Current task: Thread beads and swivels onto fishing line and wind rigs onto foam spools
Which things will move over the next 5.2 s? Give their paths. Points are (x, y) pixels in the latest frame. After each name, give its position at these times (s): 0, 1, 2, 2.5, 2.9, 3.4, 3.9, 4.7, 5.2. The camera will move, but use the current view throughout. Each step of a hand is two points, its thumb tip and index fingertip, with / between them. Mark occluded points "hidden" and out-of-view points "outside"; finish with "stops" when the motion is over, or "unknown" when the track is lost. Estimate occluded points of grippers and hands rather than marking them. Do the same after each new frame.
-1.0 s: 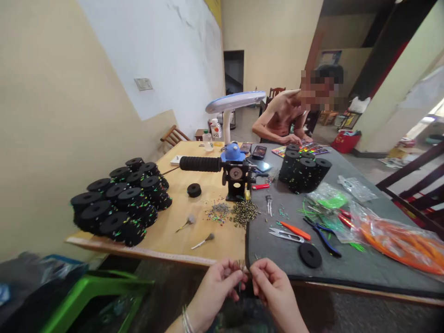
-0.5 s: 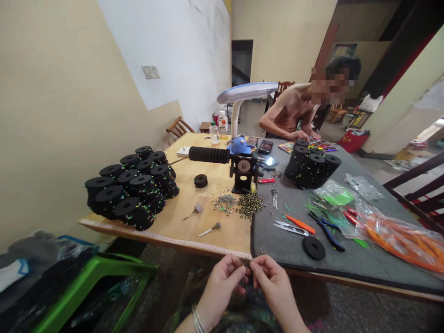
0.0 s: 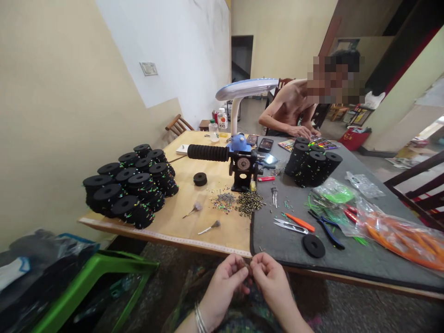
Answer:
bunch of thin brownish wires with small beads: (246, 264) (245, 265) (243, 265) (241, 267) (239, 267) (238, 268) (240, 277) (237, 277) (233, 266)
left hand: (251, 268)/(246, 271) (249, 266)/(245, 274) (247, 262)/(246, 272) (247, 265)/(242, 275) (248, 264)/(241, 276) (248, 265)/(242, 275) (249, 270)/(245, 279) (247, 276)/(247, 281) (246, 269)/(248, 268)
right hand: (247, 261)/(253, 269) (249, 263)/(250, 271) (249, 265)/(248, 274) (251, 268)/(251, 277) (248, 280)/(250, 292) (246, 277)/(250, 289) (249, 271)/(250, 279) (252, 265)/(257, 277) (247, 271)/(253, 277)

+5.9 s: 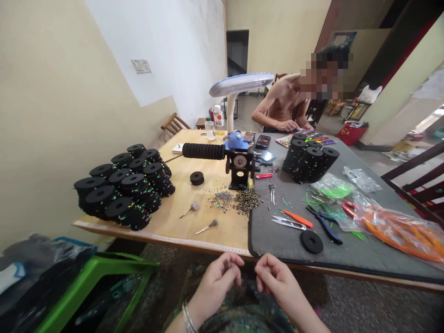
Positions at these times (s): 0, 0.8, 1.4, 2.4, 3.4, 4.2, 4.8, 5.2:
bunch of grey stopper beads on wires with a white stem: (209, 226) (209, 226) (209, 226) (218, 230) (242, 269) (230, 274) stops
bunch of thin brownish wires with small beads: (228, 265) (230, 264) (202, 236) (182, 219) stops
left hand: (240, 266)/(243, 267) (245, 259)/(244, 271) (214, 232)/(212, 231) (217, 236)/(222, 228) (250, 272)/(246, 274) (242, 272)/(237, 278) stops
right hand: (254, 264)/(258, 274) (247, 260)/(243, 254) (269, 242)/(270, 252) (252, 253)/(253, 261) (246, 265)/(250, 273) (241, 276)/(243, 282) (239, 278)/(246, 290) (238, 279)/(245, 289)

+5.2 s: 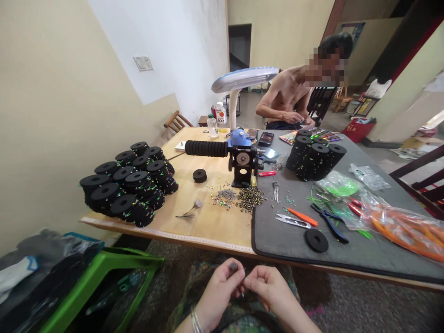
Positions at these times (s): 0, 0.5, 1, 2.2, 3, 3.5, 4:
left hand: (247, 269)/(243, 274) (248, 273)/(244, 278) (250, 279)/(245, 281) (244, 265)/(246, 267) (252, 273)/(249, 279) (249, 278)/(247, 286) (248, 272)/(244, 265)
right hand: (242, 276)/(249, 287) (244, 271)/(247, 277) (252, 261)/(255, 272) (251, 281)/(254, 284) (253, 269)/(258, 279) (250, 280)/(246, 267) (253, 264)/(258, 275)

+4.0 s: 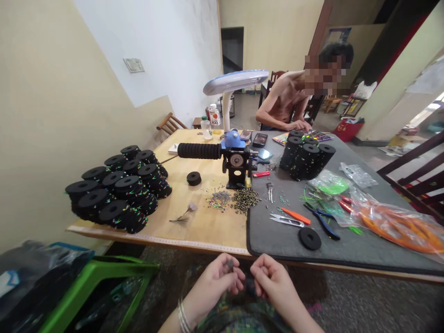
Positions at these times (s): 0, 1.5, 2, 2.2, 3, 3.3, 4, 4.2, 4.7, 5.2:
bunch of grey stopper beads on wires with a white stem: (230, 266) (231, 269) (231, 267) (232, 268) (236, 275) (237, 274) (229, 265) (230, 265) (223, 258) (226, 270)
left hand: (243, 274)/(239, 267) (246, 270)/(240, 276) (245, 268)/(239, 275) (245, 270)/(240, 277) (247, 279)/(244, 287) (245, 279)/(244, 287) (239, 265)/(242, 269) (240, 265)/(243, 269) (231, 254)/(233, 256) (240, 273)/(243, 268)
right hand: (248, 265)/(254, 276) (246, 267)/(248, 279) (242, 270)/(246, 283) (242, 269)/(247, 282) (248, 262)/(251, 273) (250, 261)/(252, 272) (247, 283)/(247, 288) (248, 283)/(249, 288) (249, 285)/(252, 288) (249, 269)/(252, 278)

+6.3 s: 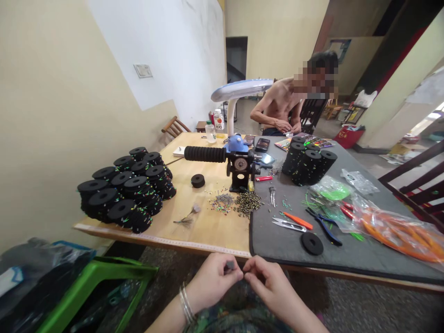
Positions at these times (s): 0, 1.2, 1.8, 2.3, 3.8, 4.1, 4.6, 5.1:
bunch of grey stopper beads on wires with a white stem: (229, 266) hidden hidden hidden (222, 237) stops
left hand: (241, 274)/(240, 282) (237, 218)/(240, 218) (240, 218)/(241, 215) (244, 215)/(247, 219) (245, 266)/(247, 268) (245, 265)/(247, 269) (247, 267)/(249, 270) (248, 268)/(247, 270)
right hand: (247, 275)/(244, 276) (270, 243)/(270, 252) (272, 245)/(271, 254) (271, 248)/(270, 257) (244, 277)/(251, 289) (244, 275)/(250, 289) (248, 271)/(248, 285) (248, 268)/(248, 281)

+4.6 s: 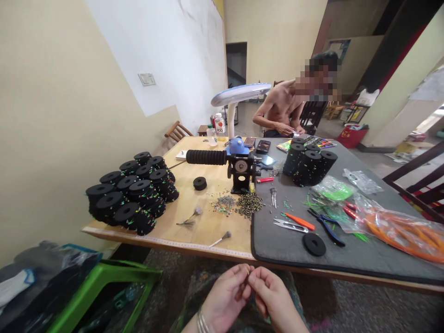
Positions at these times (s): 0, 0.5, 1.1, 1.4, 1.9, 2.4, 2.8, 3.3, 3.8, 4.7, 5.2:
left hand: (249, 267)/(251, 271) (250, 268)/(249, 271) (236, 246)/(231, 247) (214, 233)/(210, 232) (232, 235)/(233, 235) (269, 246)/(267, 255) (271, 249)/(267, 259) (265, 248)/(262, 259) (268, 248)/(264, 259) (261, 246)/(258, 256) (258, 248)/(255, 258)
right hand: (249, 271)/(251, 286) (249, 269)/(250, 282) (255, 266)/(257, 277) (270, 255)/(271, 263) (282, 245)/(280, 250) (278, 250)/(276, 253) (279, 253)/(277, 253) (292, 247)/(291, 252) (275, 252)/(270, 250) (274, 249)/(268, 239) (267, 251)/(265, 253)

